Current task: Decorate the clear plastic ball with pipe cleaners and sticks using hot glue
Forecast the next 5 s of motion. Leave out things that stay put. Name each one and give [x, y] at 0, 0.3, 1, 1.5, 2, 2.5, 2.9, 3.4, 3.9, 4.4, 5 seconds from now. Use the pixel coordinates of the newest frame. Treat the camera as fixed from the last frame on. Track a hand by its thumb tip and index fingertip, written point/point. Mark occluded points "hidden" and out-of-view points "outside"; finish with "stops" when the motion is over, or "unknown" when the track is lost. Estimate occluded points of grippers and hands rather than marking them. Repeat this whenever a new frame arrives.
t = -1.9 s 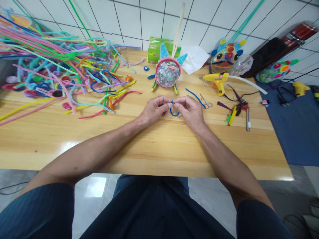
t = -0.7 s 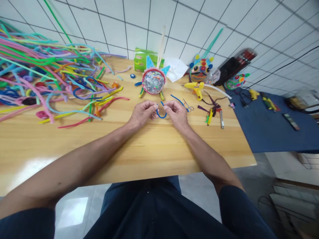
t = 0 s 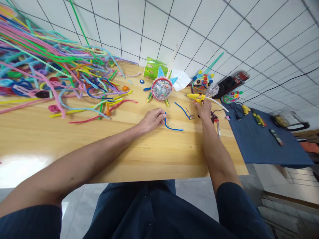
yellow hot glue gun: [198, 98] [200, 99] [186, 117] [185, 117] [185, 117] [185, 117] [185, 117] [185, 116] [185, 116] [185, 117] [197, 106]
right hand: [195, 104]/[198, 101] [195, 104]/[195, 104] [179, 122]/[177, 120] [179, 123]/[178, 123] [179, 123]/[179, 124] [179, 123]/[180, 123] [179, 122]/[180, 124] [179, 123]/[180, 124] [180, 122]/[180, 123] [179, 122]/[180, 123] [192, 111]/[192, 113]

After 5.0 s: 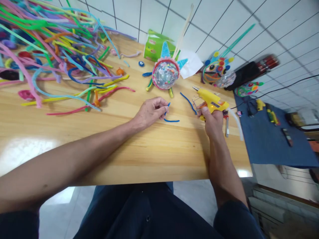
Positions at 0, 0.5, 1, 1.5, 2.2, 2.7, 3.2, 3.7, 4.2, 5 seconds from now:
short blue pipe cleaner: [166, 121] [166, 120] [168, 119] [172, 114] [172, 116] [171, 119] stops
yellow hot glue gun: [212, 100] [213, 90] stops
left hand: [169, 109]/[167, 107] [171, 108]/[168, 108] [170, 107]/[167, 106] [171, 103]/[166, 102] [172, 105]/[167, 105] [171, 109]/[169, 110] [171, 111]/[169, 112] stops
right hand: [202, 105]/[201, 107] [208, 94]/[209, 94] [212, 102]/[216, 101] [179, 108]/[184, 108] [176, 106]/[179, 103] [174, 109]/[174, 108] [175, 111]/[172, 111] stops

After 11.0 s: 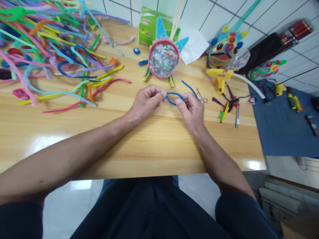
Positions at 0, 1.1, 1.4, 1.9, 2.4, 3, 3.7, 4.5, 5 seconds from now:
short blue pipe cleaner: [181, 99] [179, 99] [181, 100] [180, 100] [182, 108] [181, 106] [177, 107] [180, 105] [181, 103]
left hand: [168, 92]/[164, 100] [166, 87]/[160, 97] [166, 88]/[161, 98] [166, 90]/[162, 100] [168, 99]/[166, 107] [167, 94]/[164, 103] [170, 97]/[166, 105] [168, 96]/[165, 104] [169, 94]/[163, 103]
right hand: [175, 99]/[176, 102] [169, 104]/[171, 91] [171, 103]/[171, 92] [170, 103]/[173, 89] [173, 102]/[171, 101] [169, 106]/[171, 99] [175, 100]/[175, 99] [167, 106]/[170, 107] [170, 103]/[173, 102]

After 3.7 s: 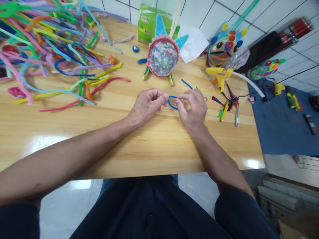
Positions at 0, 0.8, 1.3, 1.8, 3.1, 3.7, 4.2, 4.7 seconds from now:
left hand: [169, 95]/[165, 104] [168, 94]/[164, 103] [168, 93]/[162, 101] [171, 100]/[164, 106] [166, 95]/[161, 103] [165, 93]/[159, 101] [168, 98]/[163, 105] [166, 95]/[162, 103]
right hand: [175, 99]/[175, 97] [167, 105]/[170, 106] [170, 102]/[173, 101] [170, 99]/[170, 100] [166, 105]/[169, 104] [169, 103]/[169, 104] [171, 100]/[173, 95] [177, 99]/[176, 101]

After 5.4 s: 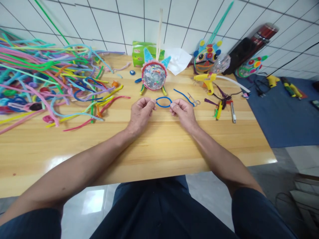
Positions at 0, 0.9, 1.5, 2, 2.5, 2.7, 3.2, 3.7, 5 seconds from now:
short blue pipe cleaner: [171, 103] [171, 104] [171, 103] [170, 104] [170, 104] [171, 104] [171, 116] [171, 116] [172, 113]
left hand: [157, 98]/[154, 106] [155, 100]/[154, 106] [155, 99]/[154, 106] [154, 100]/[153, 106] [157, 98]/[154, 107] [158, 98]/[154, 107] [163, 108]/[162, 114] stops
right hand: [168, 102]/[171, 108] [165, 107]/[166, 99] [166, 107]/[165, 97] [169, 107]/[164, 100] [167, 107]/[163, 100] [167, 107]/[164, 99] [166, 107]/[167, 112] stops

